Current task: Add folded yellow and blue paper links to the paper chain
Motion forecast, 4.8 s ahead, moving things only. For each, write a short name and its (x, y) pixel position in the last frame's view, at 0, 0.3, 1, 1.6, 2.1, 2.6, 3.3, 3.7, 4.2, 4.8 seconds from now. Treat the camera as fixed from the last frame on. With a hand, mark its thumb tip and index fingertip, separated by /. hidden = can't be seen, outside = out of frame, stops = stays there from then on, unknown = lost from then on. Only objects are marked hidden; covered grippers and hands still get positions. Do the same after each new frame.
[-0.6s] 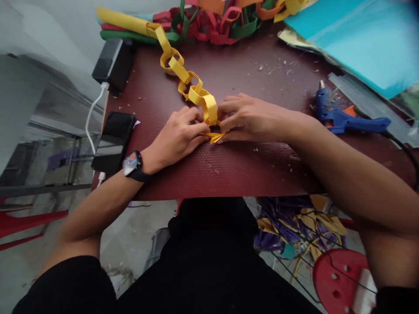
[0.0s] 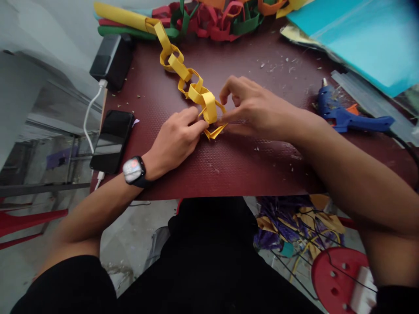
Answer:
folded yellow paper strip: (215, 132) (220, 130) (216, 134) (217, 133) (217, 132) (219, 131) (223, 107) stops
blue hot glue gun: (340, 115) (340, 115) (340, 115) (340, 115) (340, 115) (340, 115) (340, 115) (334, 115) (356, 115) (258, 136)
left hand: (201, 127)/(205, 130) (206, 133)/(205, 134) (207, 139)/(210, 138) (207, 131)/(213, 135) (203, 131)/(206, 131) (207, 133)/(208, 134) (206, 134)/(211, 136) (206, 134)/(211, 136) (208, 135)/(213, 135) (210, 135)/(215, 135)
right hand: (218, 128)/(213, 129) (222, 127)/(214, 132) (218, 138)/(226, 139) (213, 140)/(215, 137) (213, 136)/(218, 139) (214, 137)/(220, 137) (270, 108)/(259, 99) (339, 130)/(333, 114) (328, 133)/(342, 126) (251, 146)/(271, 143)

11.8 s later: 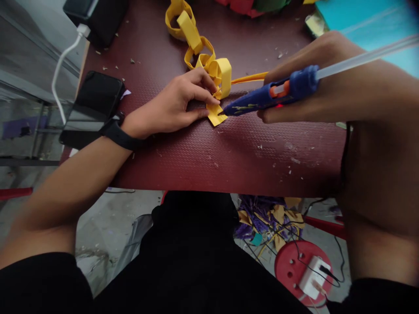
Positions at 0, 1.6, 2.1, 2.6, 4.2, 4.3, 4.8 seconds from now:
blue hot glue gun: (272, 94) (267, 100) (265, 96) (262, 101) (267, 101) (273, 95) (258, 97)
right hand: (251, 117)/(265, 108) (247, 127)/(276, 115) (255, 116)/(257, 107) (246, 124)/(266, 113) (254, 121)/(266, 115) (258, 116)/(266, 110) (250, 118)/(252, 110)

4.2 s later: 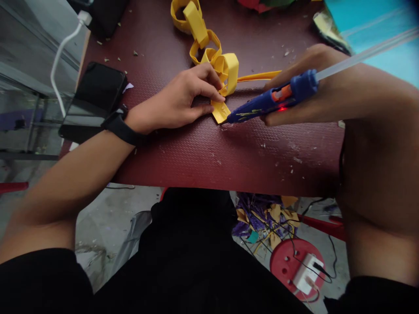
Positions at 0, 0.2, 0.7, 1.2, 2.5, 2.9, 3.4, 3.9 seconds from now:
yellow paper chain: (199, 31) (199, 31) (199, 30) (198, 27) (196, 19) (202, 24) stops
folded yellow paper strip: (243, 78) (243, 79) (241, 79) (243, 77) (240, 80) (238, 88) (240, 110) (228, 117)
blue hot glue gun: (274, 99) (282, 92) (266, 95) (273, 101) hidden (339, 126) stops
left hand: (217, 110)/(229, 109) (219, 112)/(227, 109) (219, 111)/(228, 111) (218, 112)/(228, 108) (212, 109)/(225, 105) (218, 112)/(224, 105) (218, 119)/(224, 111) (224, 120)/(221, 115)
right hand: (260, 119)/(272, 113) (265, 114)/(273, 108) (256, 116)/(258, 108) (262, 123)/(277, 109) (257, 95)/(243, 85) (249, 92)/(237, 81) (249, 131)/(240, 134) (232, 123)/(240, 128)

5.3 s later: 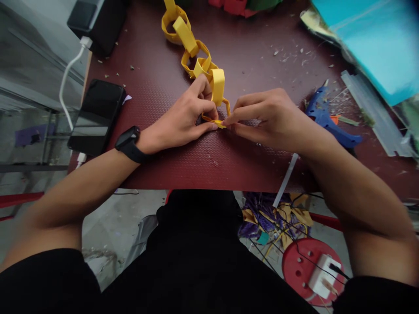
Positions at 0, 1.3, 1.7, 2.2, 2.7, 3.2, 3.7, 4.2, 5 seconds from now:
yellow paper chain: (187, 40) (186, 38) (185, 36) (183, 37) (187, 28) (185, 36) (188, 41) (197, 34) (197, 25)
folded yellow paper strip: (219, 120) (221, 123) (220, 123) (219, 121) (238, 93) (249, 88) (249, 93) (275, 84) (257, 74)
left hand: (220, 126)/(218, 124) (218, 123)/(216, 127) (219, 122)/(214, 128) (224, 125)/(214, 124) (209, 106)/(213, 95) (208, 108)/(211, 100) (208, 113)/(216, 100) (207, 104)/(214, 91) (205, 101)/(209, 90)
right hand: (228, 126)/(222, 135) (219, 126)/(222, 126) (219, 123)/(219, 124) (218, 122)/(220, 122) (249, 97)/(239, 103) (257, 80)/(253, 95) (267, 82)/(251, 99) (294, 50)/(262, 63) (233, 104)/(232, 74)

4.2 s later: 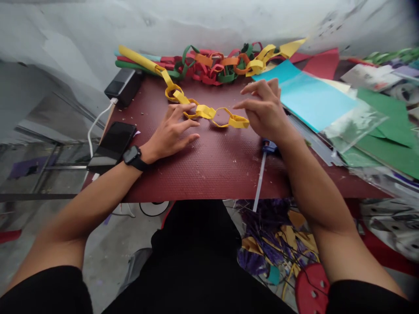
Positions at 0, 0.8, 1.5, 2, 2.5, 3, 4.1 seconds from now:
yellow paper chain: (185, 102) (188, 97) (188, 95) (195, 91) (194, 90) (192, 90) (201, 88)
folded yellow paper strip: (239, 122) (226, 117) hidden hidden (251, 109) (252, 110) (240, 110)
left hand: (196, 135)/(200, 126) (194, 133)/(197, 126) (194, 138)/(196, 132) (196, 139)/(198, 133) (196, 140)/(198, 134) (199, 142)/(200, 135) (201, 148)/(201, 142)
right hand: (243, 105)/(229, 110) (214, 134)/(212, 116) (212, 116)/(217, 109) (205, 108)/(208, 91) (194, 103)/(199, 97) (179, 92)/(184, 80) (172, 29)/(179, 12)

